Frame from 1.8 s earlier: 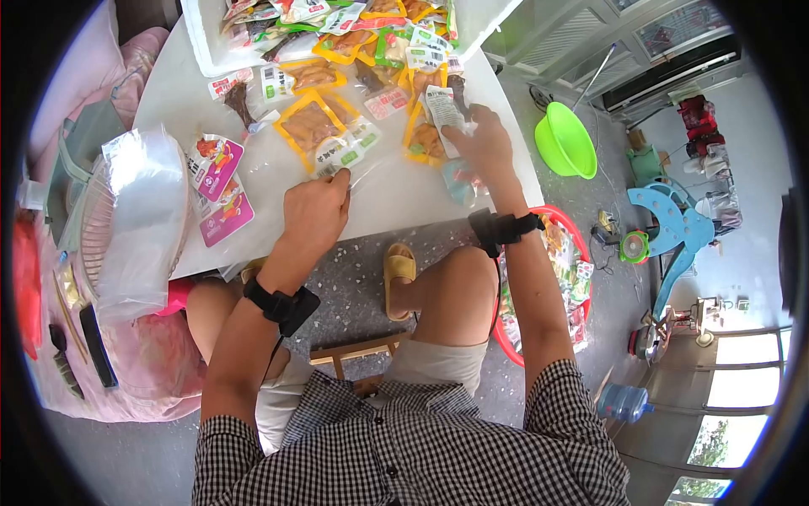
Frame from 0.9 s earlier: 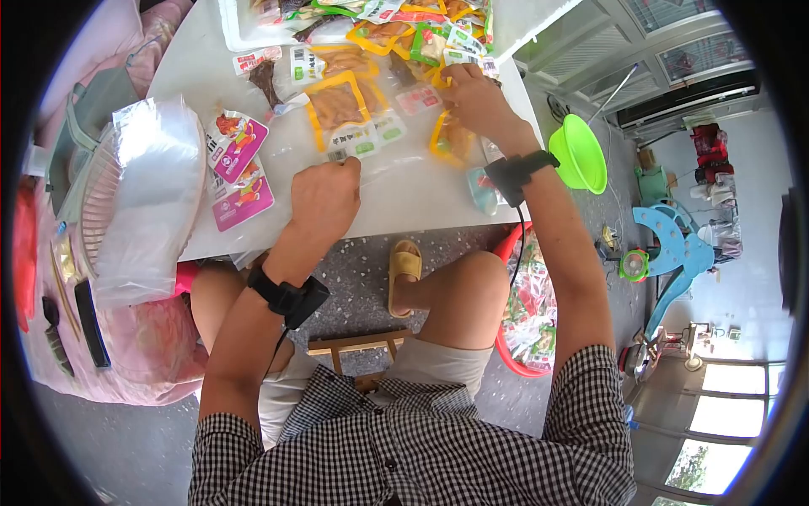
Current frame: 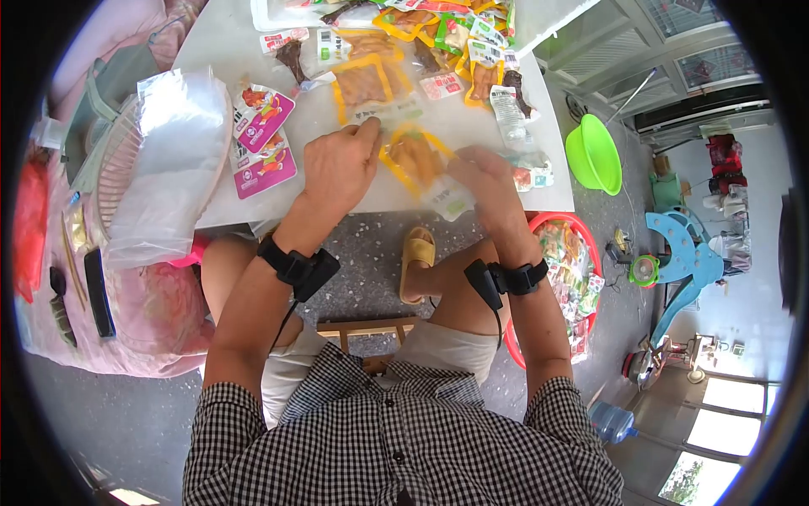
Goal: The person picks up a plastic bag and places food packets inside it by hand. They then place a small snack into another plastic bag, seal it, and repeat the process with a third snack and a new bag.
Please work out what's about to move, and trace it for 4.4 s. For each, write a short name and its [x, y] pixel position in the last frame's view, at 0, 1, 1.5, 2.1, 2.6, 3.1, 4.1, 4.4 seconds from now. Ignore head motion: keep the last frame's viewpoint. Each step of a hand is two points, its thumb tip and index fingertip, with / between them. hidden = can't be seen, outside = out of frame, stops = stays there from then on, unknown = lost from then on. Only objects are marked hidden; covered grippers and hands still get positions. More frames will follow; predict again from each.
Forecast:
yellow-edged snack packet: [426, 168] [391, 116] [423, 147] [421, 170] [423, 177] [412, 178] [374, 86] [374, 86]
left hand: [378, 137]/[375, 126] [380, 148]/[383, 127] [379, 144]/[380, 126] [370, 137]/[370, 127] [374, 148]/[377, 133] [381, 154]/[384, 138] [373, 152]/[374, 140] [369, 133]/[375, 111]
right hand: [453, 163]/[450, 161] [421, 143]/[410, 142] [457, 175]/[442, 167] [451, 210]/[448, 195] [490, 191]/[460, 181] [427, 190]/[418, 175] [403, 140]/[398, 124] [453, 149]/[449, 131]

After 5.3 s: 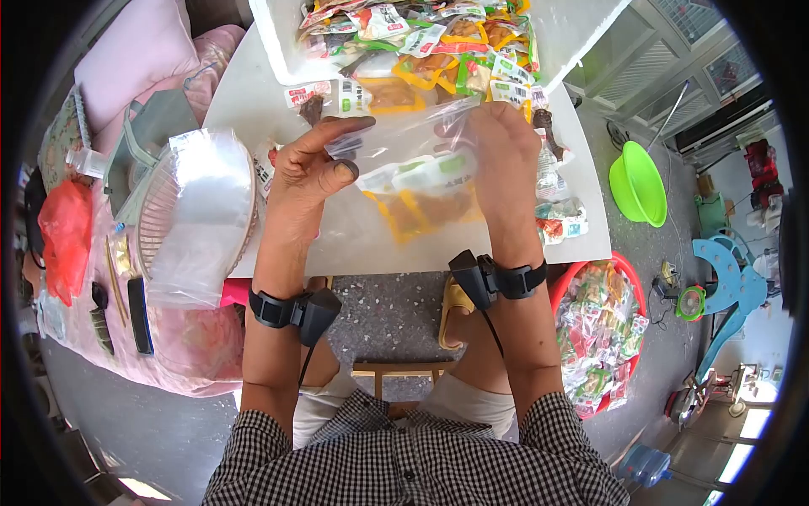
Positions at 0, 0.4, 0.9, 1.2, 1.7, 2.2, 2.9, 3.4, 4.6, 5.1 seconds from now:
yellow-edged snack packet: [430, 190] [437, 184] [450, 191] [459, 195] [452, 203] [501, 269] [634, 334] hidden hidden hidden
clear zip bag with yellow packets: [415, 171] [425, 167] [439, 171] [449, 176] [458, 189] [519, 247] [629, 335] hidden hidden hidden
clear zip bag: hidden hidden hidden hidden hidden hidden hidden hidden [211, 229] [328, 101]
left hand: [357, 158]/[361, 128] [374, 147]/[375, 127] [392, 148]/[389, 130] [405, 148]/[401, 132] [406, 157]/[401, 134] [375, 135]/[372, 100] [451, 196]/[456, 177] [456, 242]/[452, 239] [399, 203]/[387, 214] [419, 229]/[413, 224]
right hand: [475, 110]/[464, 116] [470, 119]/[463, 108] [474, 132]/[465, 122] [478, 144]/[474, 131] [475, 155]/[468, 136] [553, 226]/[523, 222] [621, 352]/[617, 353] [620, 238]/[604, 229] [195, 267]/[212, 252] [405, 98]/[391, 93]

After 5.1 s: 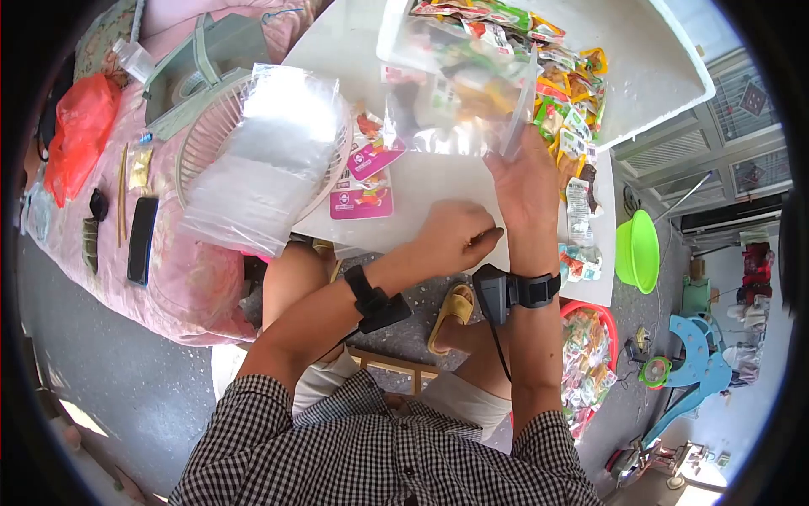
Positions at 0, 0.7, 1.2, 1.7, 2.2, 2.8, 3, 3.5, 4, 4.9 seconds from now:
clear zip bag: [458, 99] [472, 166] [466, 177] [478, 179] [470, 178] [471, 178] [469, 177] [467, 176] [446, 180] [440, 185]
left hand: [489, 238]/[486, 232] [497, 183]/[489, 172] [496, 204]/[489, 203] [511, 217]/[503, 208] [491, 206]/[489, 207] [501, 212]/[494, 212] [494, 207]/[488, 210] [483, 214]/[501, 207] [471, 226]/[484, 215] [465, 231]/[486, 220]
right hand: [528, 128]/[515, 118] [521, 190]/[503, 187] [528, 198]/[516, 197] [525, 205]/[511, 207] [519, 206]/[504, 208] [512, 206]/[500, 208] [511, 207]/[500, 210] [525, 199]/[532, 190] [523, 212]/[516, 201] [419, 121]/[425, 130]

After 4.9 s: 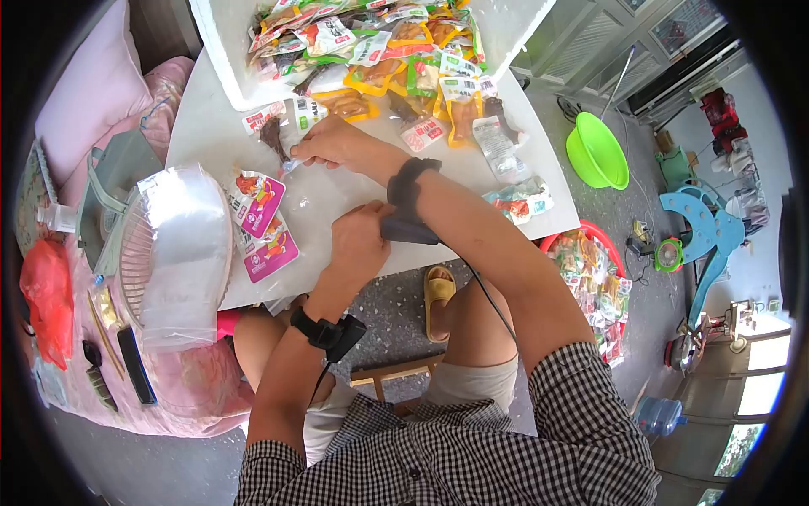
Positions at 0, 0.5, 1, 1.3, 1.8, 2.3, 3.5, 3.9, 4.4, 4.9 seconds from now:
clear zip bag: [331, 202] [337, 196] [341, 192] [344, 186] [339, 193] [344, 191] [354, 202] [359, 195] [340, 192] [333, 185]
dark duck leg packet with red label: [271, 135] [376, 138] [462, 240] [476, 264] [416, 225] [422, 224] [437, 223] [399, 206] [354, 174] [354, 174]
left hand: [377, 232]/[392, 212] [385, 224]/[395, 208] [386, 213]/[384, 211] [387, 213]/[385, 213] [379, 213]/[378, 203] [383, 212]/[377, 213] [398, 230]/[411, 203] [390, 233]/[405, 205] [383, 230]/[392, 206] [374, 226]/[383, 206]
right hand: [288, 154]/[301, 156] [437, 125]/[432, 135] [521, 228]/[509, 223] [477, 190]/[470, 194] [437, 147]/[446, 134] [416, 266]/[409, 230] [468, 230]/[459, 218] [442, 236]/[444, 243] [431, 213]/[419, 204] [551, 155]/[547, 151]

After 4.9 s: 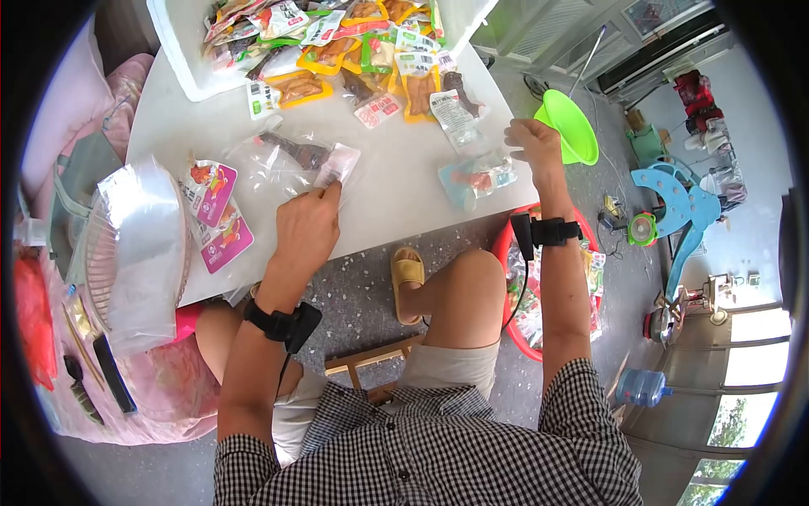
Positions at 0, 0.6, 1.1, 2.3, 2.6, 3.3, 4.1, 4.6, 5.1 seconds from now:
dark duck leg packet with red label: [456, 89] [456, 82] [497, 64] [378, 186] [422, 168] [381, 208] [357, 199] [350, 207] [296, 166]
left hand: [327, 205]/[336, 185] [326, 208]/[334, 185] [327, 202]/[330, 191] [326, 205]/[325, 201] [327, 199]/[323, 200] [316, 189]/[315, 187] [320, 200]/[316, 196] [313, 201]/[314, 183] [312, 193]/[313, 181]
right hand: [513, 125]/[508, 122] [466, 105]/[478, 107] [518, 88]/[518, 86] [383, 221]/[390, 174] [441, 185]/[432, 172] [419, 235]/[408, 207] [376, 235]/[393, 194] [380, 202]/[383, 200] [360, 188]/[353, 186]

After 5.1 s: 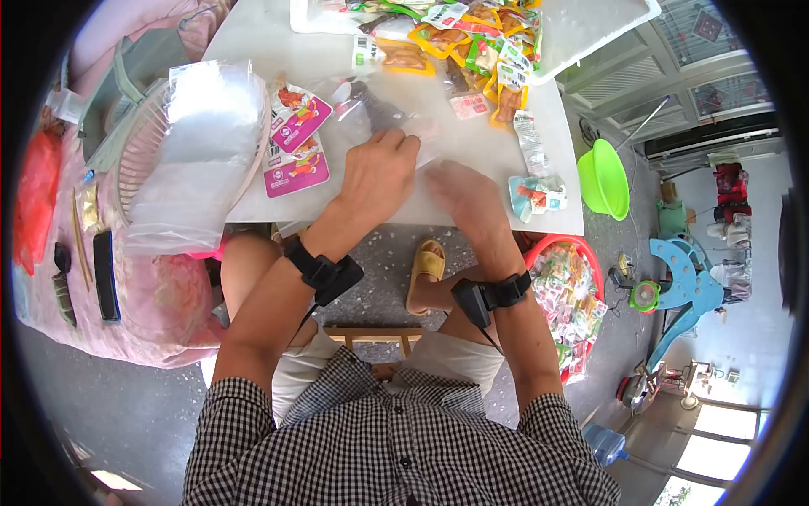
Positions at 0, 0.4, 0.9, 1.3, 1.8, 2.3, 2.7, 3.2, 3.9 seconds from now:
clear zip bag: [373, 120] [370, 107] [364, 110] [363, 105] [371, 114] stops
dark duck leg packet with red label: [392, 126] [367, 113] [366, 115] [366, 115] [366, 115] [366, 115] [366, 115] hidden hidden
dark duck leg packet with red label: [461, 89] [461, 89] [460, 80] [458, 76] [483, 156] [455, 215] [449, 198] [413, 141] [391, 115]
left hand: [406, 156]/[412, 145] [411, 153]/[417, 144] [394, 164]/[402, 154] [394, 163]/[396, 157] [395, 158]/[399, 150] [402, 152]/[401, 148] [391, 147]/[390, 143] [391, 160]/[396, 151] [402, 165]/[400, 156]
right hand: [450, 168]/[439, 164] [411, 149]/[404, 157] [454, 88]/[471, 85] [465, 78]/[475, 79] [501, 151]/[494, 154] [472, 198]/[467, 202] [462, 179]/[457, 183] [467, 159]/[453, 148] [416, 138]/[408, 145]

